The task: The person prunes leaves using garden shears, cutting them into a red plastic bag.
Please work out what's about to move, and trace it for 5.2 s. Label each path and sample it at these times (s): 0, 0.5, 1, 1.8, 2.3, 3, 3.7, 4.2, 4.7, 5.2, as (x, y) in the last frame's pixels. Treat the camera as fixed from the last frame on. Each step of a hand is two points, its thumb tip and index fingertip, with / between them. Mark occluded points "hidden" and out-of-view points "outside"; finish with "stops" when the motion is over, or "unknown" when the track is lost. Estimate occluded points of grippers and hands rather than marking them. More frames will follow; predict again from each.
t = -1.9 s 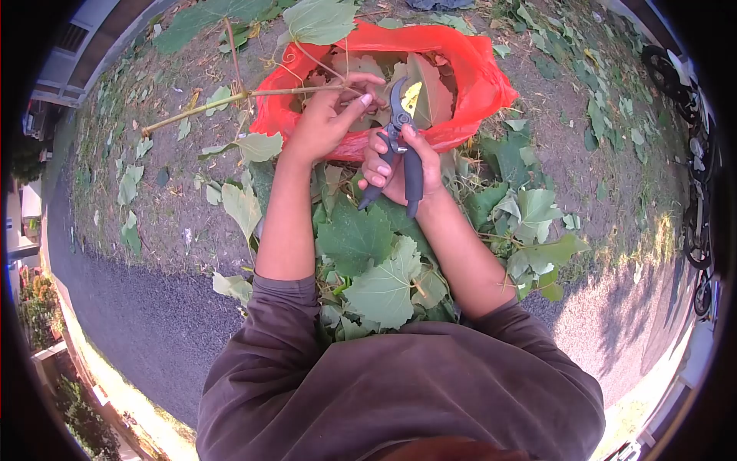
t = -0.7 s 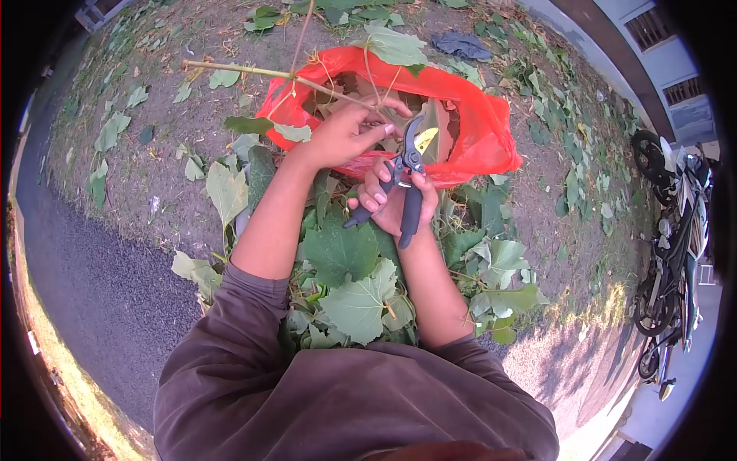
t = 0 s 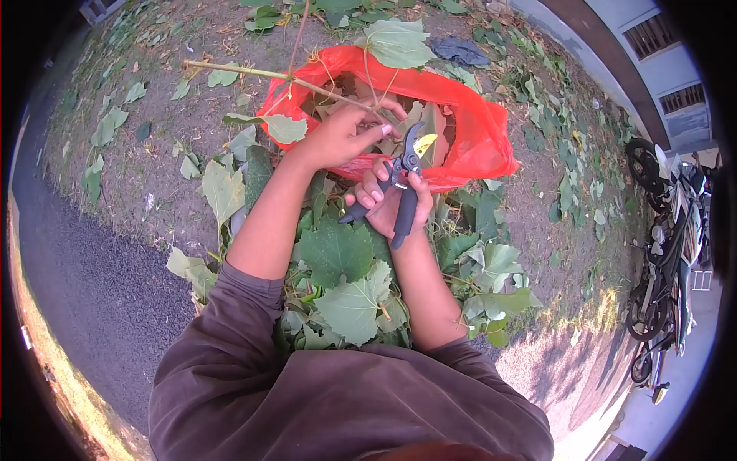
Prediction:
leafy grapevine branch: (313, 86) (310, 74) (315, 83) (308, 90) (298, 87) (309, 97) (304, 97) (301, 94) (306, 96) (304, 99)
left hand: (390, 128)/(401, 116) (382, 119)/(385, 107) (387, 125)/(394, 111) (387, 130)/(392, 122) (382, 114)/(382, 103) (386, 131)/(387, 123) (386, 130)/(387, 120) (384, 127)/(384, 117) (384, 128)/(385, 119) (387, 131)/(389, 121)
right hand: (419, 172)/(388, 176) (405, 162)/(390, 176) (414, 162)/(380, 172) (414, 158)/(383, 170) (424, 156)/(391, 168) (413, 159)/(378, 167) (416, 164)/(379, 170) (408, 162)/(386, 175) (423, 166)/(388, 169) (417, 159)/(391, 173)

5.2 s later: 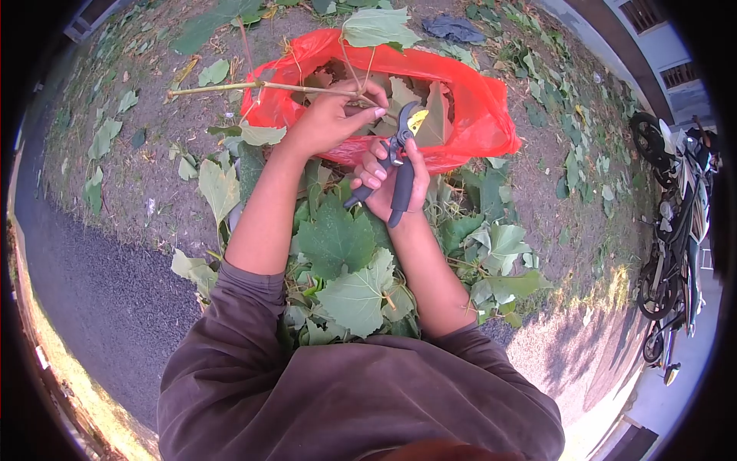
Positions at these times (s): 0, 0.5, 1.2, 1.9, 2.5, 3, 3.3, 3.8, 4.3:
leafy grapevine branch: (290, 88) (283, 82) (273, 83) (276, 81) (285, 96) (283, 72) (283, 60) (281, 67) (334, 77)
left hand: (379, 112)/(381, 102) (374, 104)/(373, 93) (368, 93)/(368, 84) (369, 88)/(369, 80) (375, 104)/(378, 95) (383, 97)/(384, 93) (374, 88)/(375, 87) (368, 87)/(373, 89) (353, 83)/(366, 88)
right hand: (413, 140)/(387, 156) (412, 139)/(372, 158) (420, 136)/(377, 155) (414, 136)/(386, 156) (415, 142)/(380, 155) (420, 140)/(389, 153) (396, 137)/(382, 154) (395, 146)/(364, 154) (400, 148)/(369, 169)

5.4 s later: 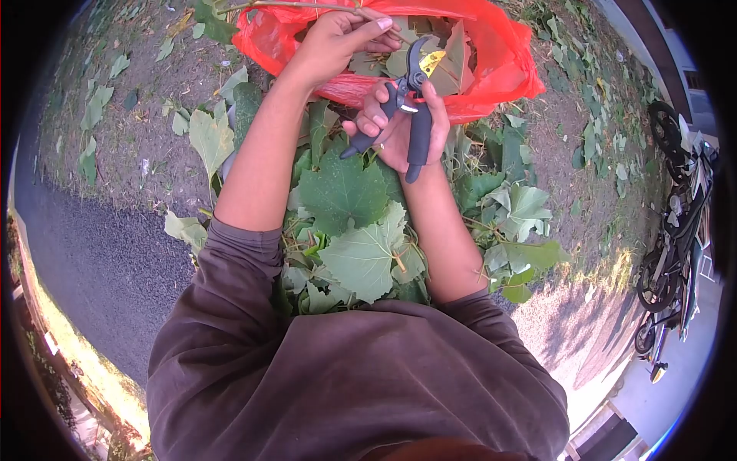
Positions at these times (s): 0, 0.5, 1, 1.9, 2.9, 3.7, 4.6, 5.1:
garden shears with dark handles and yellow blade: (409, 98) (409, 98) (411, 94) (403, 95) (417, 92) (421, 87) (445, 95) (423, 128)
leafy grapevine branch: (302, 6) (310, 4) (310, 7) outside outside outside outside outside
left hand: (385, 22)/(396, 27) (377, 19)/(390, 23) (385, 20)/(399, 26) (383, 13)/(389, 25) (379, 12)/(385, 24) outside (376, 7)/(384, 15) outside/(372, 5)
right hand: (432, 81)/(388, 94) (434, 83)/(382, 97) (433, 82)/(392, 105) (430, 79)/(380, 95) (438, 80)/(398, 91) (444, 68)/(402, 77) (436, 80)/(414, 98) (411, 118)/(394, 139)

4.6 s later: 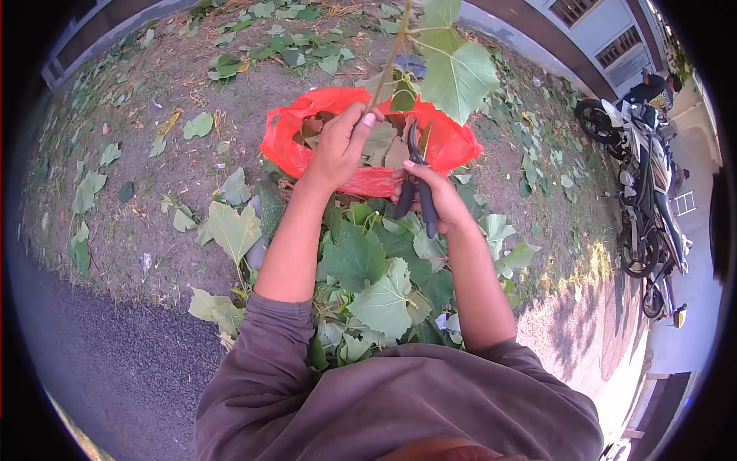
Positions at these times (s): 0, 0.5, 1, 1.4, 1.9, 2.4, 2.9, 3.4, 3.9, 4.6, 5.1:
garden shears with dark handles and yellow blade: (416, 171) (408, 195) (397, 185) (399, 173) (391, 173) (377, 177) (381, 176) (380, 173) (379, 171) (383, 160) (376, 162)
leafy grapevine branch: (394, 55) (369, 54) (366, 78) (378, 79) (375, 80) (362, 80) (370, 89) (383, 92) (400, 95) (416, 87) (391, 81)
left hand: (371, 119)/(372, 123) (362, 107)/(360, 115) (367, 117)/(368, 129) (372, 124)/(368, 130) (364, 114)/(372, 114) (364, 112)/(361, 111) (364, 125)/(359, 119) (368, 134)/(366, 123) (367, 131)/(368, 121) (369, 124)/(368, 121) (358, 123)/(356, 124)
right hand: (409, 162)/(395, 177) (401, 189)/(389, 207) (389, 173)/(382, 193) (387, 167)/(386, 188) (381, 164)/(377, 184) (370, 165)/(361, 188) (372, 168)/(369, 186) (380, 161)/(363, 183) (375, 157)/(365, 180) (392, 139)/(366, 162) (374, 141)/(358, 165)

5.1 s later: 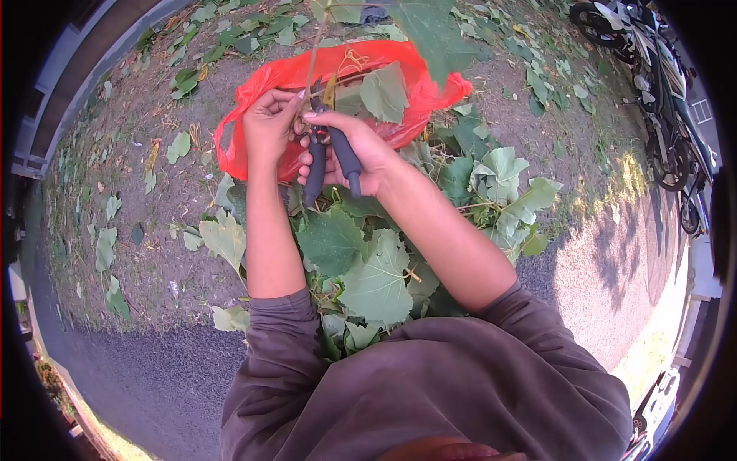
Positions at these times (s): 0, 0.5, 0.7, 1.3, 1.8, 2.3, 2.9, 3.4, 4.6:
garden shears with dark handles and yellow blade: (324, 134) (339, 127) (338, 123) (330, 125) (329, 131) (329, 126) (336, 126) (349, 137) (425, 68)
leafy grapevine branch: (319, 37) (341, 42) (367, 44) (380, 42) (356, 40) (363, 46) (362, 47) (335, 37) (341, 40)
left hand: (300, 95)/(299, 97) (311, 97)/(307, 88) (317, 103)/(317, 91) (316, 101)/(318, 92) (310, 96)/(309, 85) (312, 102)/(312, 89) (310, 94)/(309, 84) (302, 94)/(302, 74) (291, 102)/(298, 86)
right hand: (312, 112)/(305, 144) (331, 104)/(322, 135) (334, 99)/(320, 132) (314, 106)/(314, 131) (329, 104)/(313, 138) (323, 96)/(313, 133) (319, 114)/(322, 136) (349, 112)/(326, 144) (423, 90)/(434, 60)

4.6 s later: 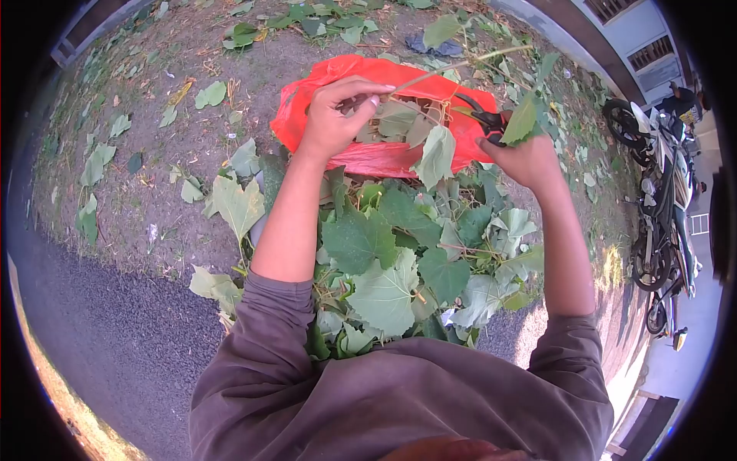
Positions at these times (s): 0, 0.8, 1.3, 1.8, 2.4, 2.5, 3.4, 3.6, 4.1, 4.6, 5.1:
garden shears with dark handles and yellow blade: (492, 122) (438, 140) (439, 134) (464, 123) (463, 123) (460, 122) (462, 123) (463, 122) (457, 127) (449, 166) (427, 168)
leafy grapevine branch: (443, 69) (429, 101) (426, 94) (428, 98) (425, 105) (426, 105) (424, 107) (422, 103) (421, 105) (421, 74) (450, 74)
left hand: (374, 101)/(388, 90) (360, 106)/(367, 104) (372, 108)/(359, 111) (371, 111)/(356, 115) (370, 112)/(353, 117) (372, 113)/(356, 118) (371, 114)/(354, 121) (369, 111)/(352, 119) (365, 106)/(352, 113) (368, 100)/(368, 99) (379, 110)/(383, 102)
right hand: (484, 139)/(500, 118) (432, 156)/(453, 142) (431, 151)/(453, 138) (455, 147)/(477, 136) (443, 145)/(462, 116) (442, 141)/(465, 112) (465, 149)/(479, 117) (462, 145)/(478, 122) (470, 150)/(483, 130) (460, 140)/(421, 177) (440, 156)/(390, 168)

